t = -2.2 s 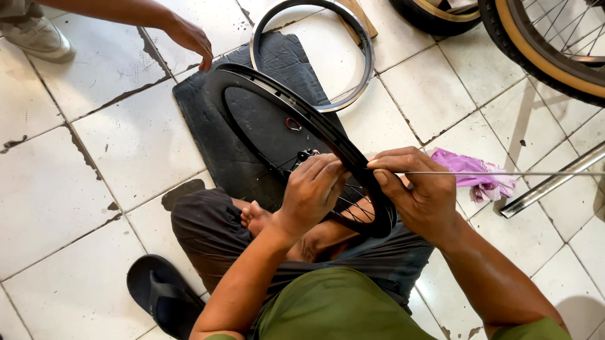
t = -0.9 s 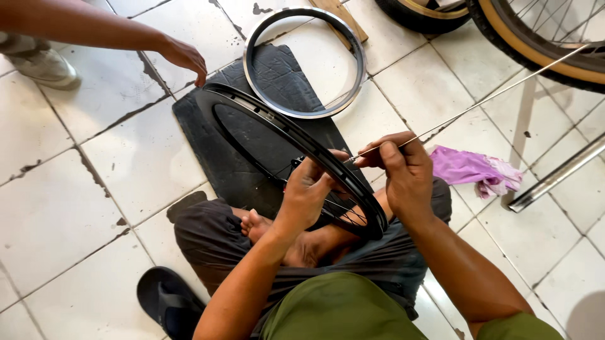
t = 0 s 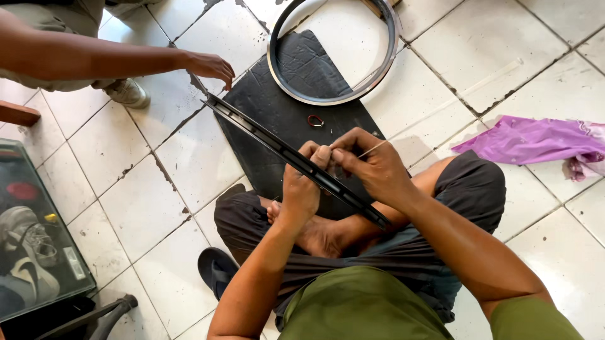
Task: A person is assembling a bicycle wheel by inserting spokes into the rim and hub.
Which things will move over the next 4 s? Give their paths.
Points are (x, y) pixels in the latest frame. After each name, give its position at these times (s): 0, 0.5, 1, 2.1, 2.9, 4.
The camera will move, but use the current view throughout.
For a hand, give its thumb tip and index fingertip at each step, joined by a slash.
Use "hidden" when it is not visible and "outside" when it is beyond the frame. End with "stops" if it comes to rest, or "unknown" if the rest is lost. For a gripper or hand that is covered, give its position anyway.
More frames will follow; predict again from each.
black bicycle wheel with hub and spokes: (298, 161) (287, 170) (276, 163) (260, 169) (265, 162) (273, 183)
long silver spoke: (435, 111) (345, 146) hidden hidden (300, 162) hidden
left hand: (327, 146)/(332, 164) (324, 195)/(324, 192) (275, 162)/(274, 164) (240, 164)/(251, 148) (271, 160)/(266, 166) (253, 163)/(231, 124)
right hand: (334, 154)/(330, 152) (357, 171)/(365, 167) (348, 167)/(341, 168) (314, 217)/(314, 198) (318, 238)/(313, 207) (271, 162)/(268, 150)

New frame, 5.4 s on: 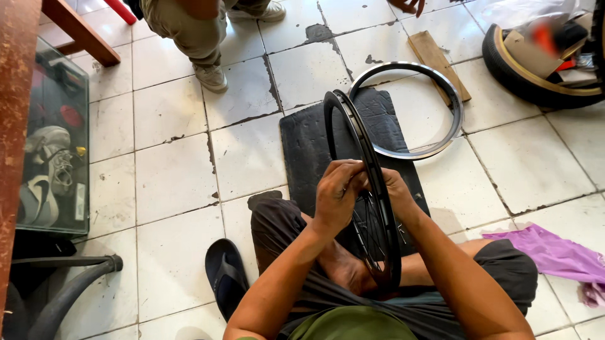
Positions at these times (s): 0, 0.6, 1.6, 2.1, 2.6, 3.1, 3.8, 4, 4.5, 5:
black bicycle wheel with hub and spokes: (362, 191) (357, 189) (361, 186) (359, 183) (359, 185) (356, 182) (357, 180) (361, 178) (363, 194) (357, 192)
left hand: (367, 173)/(368, 166) (359, 177)/(361, 172) (369, 174)/(366, 175) (372, 175)/(374, 169) (369, 175)/(373, 173) (369, 174)/(369, 169) (373, 179)/(368, 174) (366, 177)/(368, 179) (368, 176)/(366, 175) (370, 175)/(363, 175)
right hand: (356, 181)/(360, 188) (353, 183)/(359, 189) (360, 183)/(364, 188) (351, 177)/(353, 180) (374, 185)/(373, 187) (353, 172)/(351, 175) (365, 174)/(360, 176) (390, 200)/(396, 201) (396, 230)/(402, 225) (399, 230)/(401, 229)

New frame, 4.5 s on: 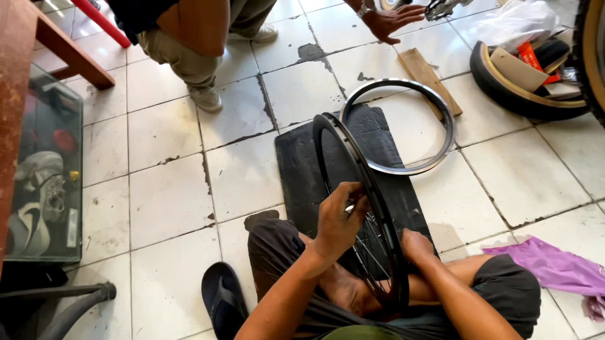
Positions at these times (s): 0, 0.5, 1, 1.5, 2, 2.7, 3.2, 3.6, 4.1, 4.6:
black bicycle wheel with hub and spokes: (361, 212) (355, 211) (354, 207) (359, 200) (351, 198) (359, 201) (364, 196) (367, 198) (364, 196) (362, 197)
long silver spoke: hidden hidden hidden (469, 145) (468, 169) (485, 203) (499, 191) (540, 261) (528, 302) (530, 271)
left hand: (365, 194)/(363, 193) (367, 192)/(360, 193) (362, 196)/(359, 198) (368, 193)/(368, 194) (374, 205)/(368, 208) (387, 233)/(377, 233) (385, 224)/(385, 225) (387, 224)/(378, 227) (388, 225)/(385, 227) (386, 224)/(387, 223)
right hand: (396, 243)/(401, 237) (398, 243)/(400, 242) (397, 242)/(400, 239) (420, 213)/(417, 211) (408, 239)/(403, 238) (422, 259)/(420, 256) (436, 234)/(432, 231) (418, 233)/(424, 227) (408, 228)/(405, 227) (406, 227)/(404, 224)

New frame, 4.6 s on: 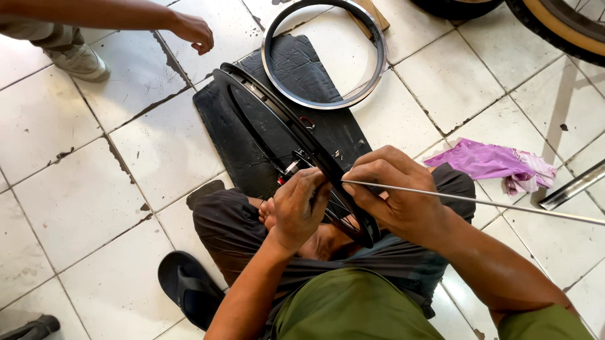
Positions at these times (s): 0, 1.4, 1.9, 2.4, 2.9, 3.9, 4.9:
black bicycle wheel with hub and spokes: (297, 155) (294, 157) (294, 158) (291, 160) (287, 161) (292, 163) (312, 151)
long silver spoke: (477, 200) (472, 221) (435, 215) (479, 162) (484, 166) (479, 240) (492, 151)
left hand: (329, 178)/(329, 177) (326, 184)/(326, 179) (325, 183)/(326, 180) (328, 181)/(332, 175) (316, 185)/(311, 164) (322, 188)/(325, 186) (332, 176)/(333, 173)
right hand: (348, 181)/(346, 179) (346, 185)/(343, 184) (341, 182)/(343, 183) (346, 180)/(348, 172) (344, 180)/(353, 174) (421, 203)/(388, 189) (401, 175)/(390, 161)

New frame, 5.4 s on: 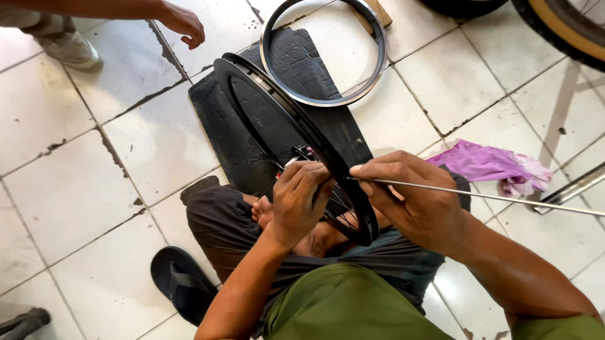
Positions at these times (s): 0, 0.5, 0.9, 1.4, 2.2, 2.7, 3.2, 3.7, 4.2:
black bicycle wheel with hub and spokes: (296, 149) (285, 153) (281, 154) (294, 163) (285, 156) (281, 158) (291, 163) stops
long silver spoke: (482, 195) (465, 191) (465, 201) (444, 188) (462, 168) (453, 206) (456, 228) (482, 243) (445, 244)
left hand: (333, 174)/(330, 175) (332, 178)/(337, 169) (334, 178)/(339, 171) (335, 177)/(338, 172) (332, 180)/(333, 173) (319, 187)/(323, 184) (314, 189)/(311, 194) stops
right hand: (364, 181)/(357, 170) (345, 180)/(339, 175) (345, 182)/(337, 176) (348, 184)/(342, 171) (345, 176)/(350, 163) (341, 197)/(344, 187) (354, 202)/(355, 198) (353, 201)/(355, 205) (341, 198)/(342, 201)

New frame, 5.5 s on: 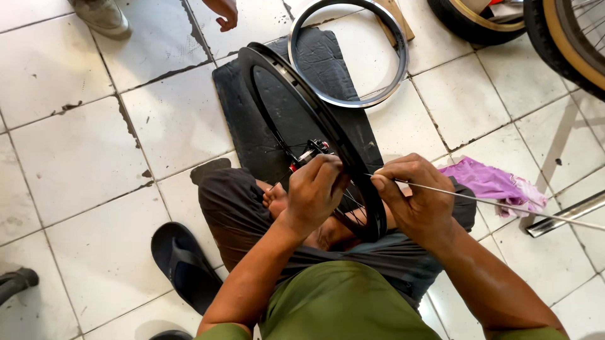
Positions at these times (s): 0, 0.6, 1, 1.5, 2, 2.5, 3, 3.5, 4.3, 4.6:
black bicycle wheel with hub and spokes: (311, 144) (309, 142) (308, 142) (320, 142) (338, 146) (356, 133) (392, 132) (388, 124) (359, 128) (357, 136)
long silver spoke: (492, 202) (499, 195) (426, 262) (480, 237) (472, 230) (398, 151) (346, 98) (383, 104) (354, 99) (353, 101)
left hand: (349, 166)/(344, 167) (352, 168)/(348, 172) (353, 171)/(348, 169) (362, 183)/(367, 165) (360, 153)/(352, 129) (368, 153)/(361, 139) (391, 104)/(362, 136) (432, 128)/(398, 136) (397, 124)/(375, 138) (393, 119)/(377, 133)
right hand: (374, 177)/(378, 176) (376, 171)/(385, 169) (371, 191)/(370, 186) (367, 162)/(364, 170) (406, 175)/(403, 189) (390, 159)/(374, 152) (346, 159)/(331, 160) (362, 171)/(357, 175) (346, 173)/(351, 182) (342, 163)/(342, 168)

